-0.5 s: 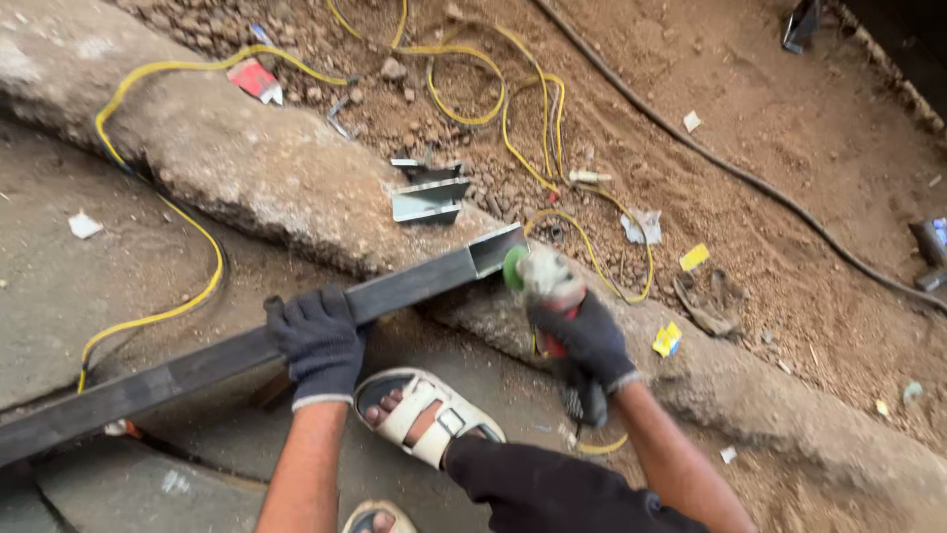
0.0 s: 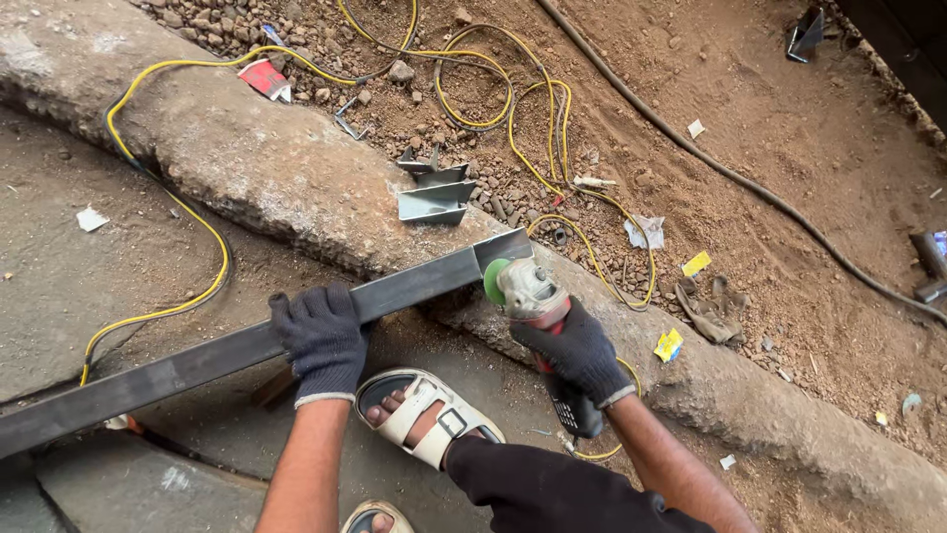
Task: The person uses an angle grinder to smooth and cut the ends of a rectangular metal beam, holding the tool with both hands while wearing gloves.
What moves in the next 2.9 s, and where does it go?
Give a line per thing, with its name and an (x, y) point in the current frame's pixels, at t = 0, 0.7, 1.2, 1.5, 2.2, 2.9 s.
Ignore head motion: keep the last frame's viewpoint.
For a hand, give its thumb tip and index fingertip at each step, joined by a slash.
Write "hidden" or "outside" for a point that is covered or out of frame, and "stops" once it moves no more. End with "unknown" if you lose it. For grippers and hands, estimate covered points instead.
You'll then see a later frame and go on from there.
rectangular metal beam: (266, 342) (264, 337) (299, 316) (297, 323) (309, 381) (312, 376)
angle grinder with green disc: (543, 326) (629, 304) (842, 299) outside (542, 320) (519, 310)
left hand: (341, 299)/(336, 292) (381, 311)/(338, 291) (330, 341)/(276, 307) (327, 356)/(273, 332) (337, 397)/(300, 357) (344, 395)/(308, 369)
right hand: (516, 330)/(541, 303) (617, 287)/(618, 278) (757, 324)/(782, 317) (780, 343)/(803, 338) (523, 343)/(540, 303) (500, 341)/(525, 304)

